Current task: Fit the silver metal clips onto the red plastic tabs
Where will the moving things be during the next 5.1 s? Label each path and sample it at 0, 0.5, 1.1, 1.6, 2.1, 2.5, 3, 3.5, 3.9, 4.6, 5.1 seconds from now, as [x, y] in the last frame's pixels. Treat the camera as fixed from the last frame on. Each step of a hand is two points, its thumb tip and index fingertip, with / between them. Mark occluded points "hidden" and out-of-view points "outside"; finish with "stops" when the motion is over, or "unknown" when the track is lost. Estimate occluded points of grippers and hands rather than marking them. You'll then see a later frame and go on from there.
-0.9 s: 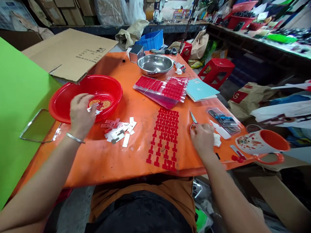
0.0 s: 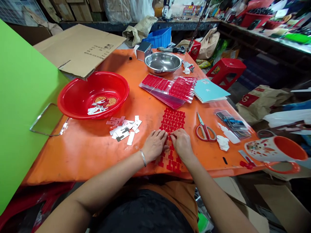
silver metal clip: hidden hidden hidden [129, 126] [139, 142] [143, 145] [150, 147] [152, 149] [152, 149] stops
red T-shaped tab: [170, 135] [182, 132] [166, 143] [161, 146] [161, 146] [161, 146] [159, 147] [157, 147] stops
left hand: [169, 146]/[168, 134] [168, 146]/[167, 135] [127, 126]/[128, 125] [127, 125]/[126, 125] [143, 141]/[139, 140] [145, 142]/[147, 143] [154, 153]/[154, 146] [159, 153]/[160, 146] [159, 153]/[160, 146] [157, 149]/[159, 145] [158, 150]/[159, 147]
right hand: [172, 134]/[169, 136] [181, 131]/[183, 132] [164, 143]/[170, 142] [160, 145]/[166, 144] [158, 147]/[165, 146] [159, 147]/[165, 146] [156, 148]/[162, 146] [154, 148]/[159, 147] [154, 148]/[158, 147] [158, 145]/[159, 147] [157, 144]/[160, 146]

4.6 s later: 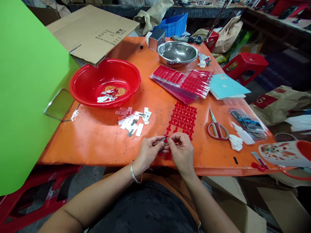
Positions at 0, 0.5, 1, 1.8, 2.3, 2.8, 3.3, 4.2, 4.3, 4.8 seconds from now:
red T-shaped tab: hidden hidden hidden hidden hidden hidden [188, 132] [186, 141] [180, 142] [166, 144]
left hand: [169, 142]/[169, 139] [170, 143]/[170, 140] [167, 143]/[170, 142] [122, 98]/[123, 94] [162, 141]/[163, 140] [183, 142]/[184, 131] [184, 143]/[185, 131] [137, 124]/[137, 124] [132, 124]/[130, 124] [132, 125]/[133, 123]
right hand: [169, 138]/[170, 140] [168, 137]/[171, 139] [166, 138]/[165, 141] [182, 138]/[180, 136] [196, 139]/[194, 140] [188, 132]/[187, 133] [190, 132]/[188, 133] [186, 142]/[192, 140] [179, 143]/[185, 141] [164, 144]/[170, 144]

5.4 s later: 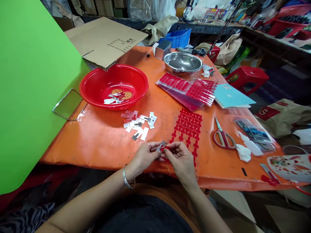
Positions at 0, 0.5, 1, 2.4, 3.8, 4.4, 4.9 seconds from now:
silver metal clip: [161, 146] [161, 148] [162, 147] [167, 152] hidden hidden hidden
pile of silver metal clips: [139, 125] [139, 125] [139, 125] [139, 125] [141, 127] [135, 130] [137, 132]
left hand: [171, 151]/[169, 146] [171, 154]/[170, 148] [169, 153]/[170, 149] [170, 153]/[173, 150] [137, 117]/[138, 113] [130, 128]/[131, 123] [142, 136]/[142, 123]
right hand: [164, 147]/[169, 147] [164, 148]/[168, 148] [164, 148]/[168, 148] [169, 147]/[171, 145] [146, 121]/[149, 114] [132, 142]/[134, 131] [206, 146]/[203, 140]

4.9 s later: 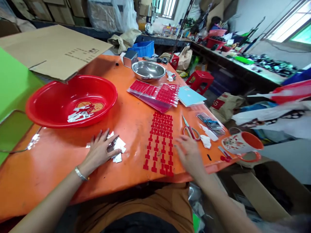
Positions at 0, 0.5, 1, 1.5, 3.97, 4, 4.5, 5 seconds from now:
pile of silver metal clips: [112, 146] [110, 153] [102, 158] [102, 158] [106, 158] stops
crumpled white tissue: [206, 141] [199, 134] [115, 137] [107, 142] hidden hidden [97, 131] hidden
left hand: [119, 149]/[116, 135] [116, 158]/[116, 143] [116, 168]/[120, 154] [103, 158]/[96, 141] [91, 158]/[92, 154] [91, 159]/[92, 154] [91, 161]/[94, 159] [93, 160]/[96, 157]
right hand: [176, 145]/[174, 140] [199, 136]/[194, 134] [119, 137]/[114, 139] [113, 137]/[109, 139] unknown

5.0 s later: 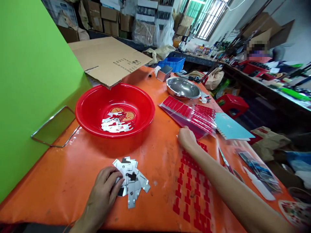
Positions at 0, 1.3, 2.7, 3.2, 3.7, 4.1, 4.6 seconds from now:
crumpled white tissue: hidden [161, 124] [161, 113] [159, 117] [158, 116] [162, 116] [160, 112]
left hand: [120, 180]/[123, 177] [121, 179]/[123, 176] [122, 180]/[123, 176] [122, 180]/[123, 175] [122, 180]/[123, 175] [121, 180]/[122, 175] [157, 146]/[160, 143]

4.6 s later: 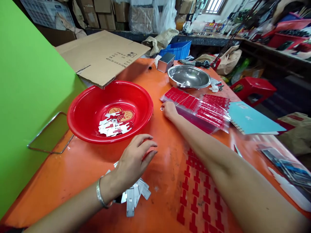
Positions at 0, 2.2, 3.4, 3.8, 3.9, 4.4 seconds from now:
right hand: [162, 108]/[159, 109] outside outside outside outside [179, 210]/[176, 216]

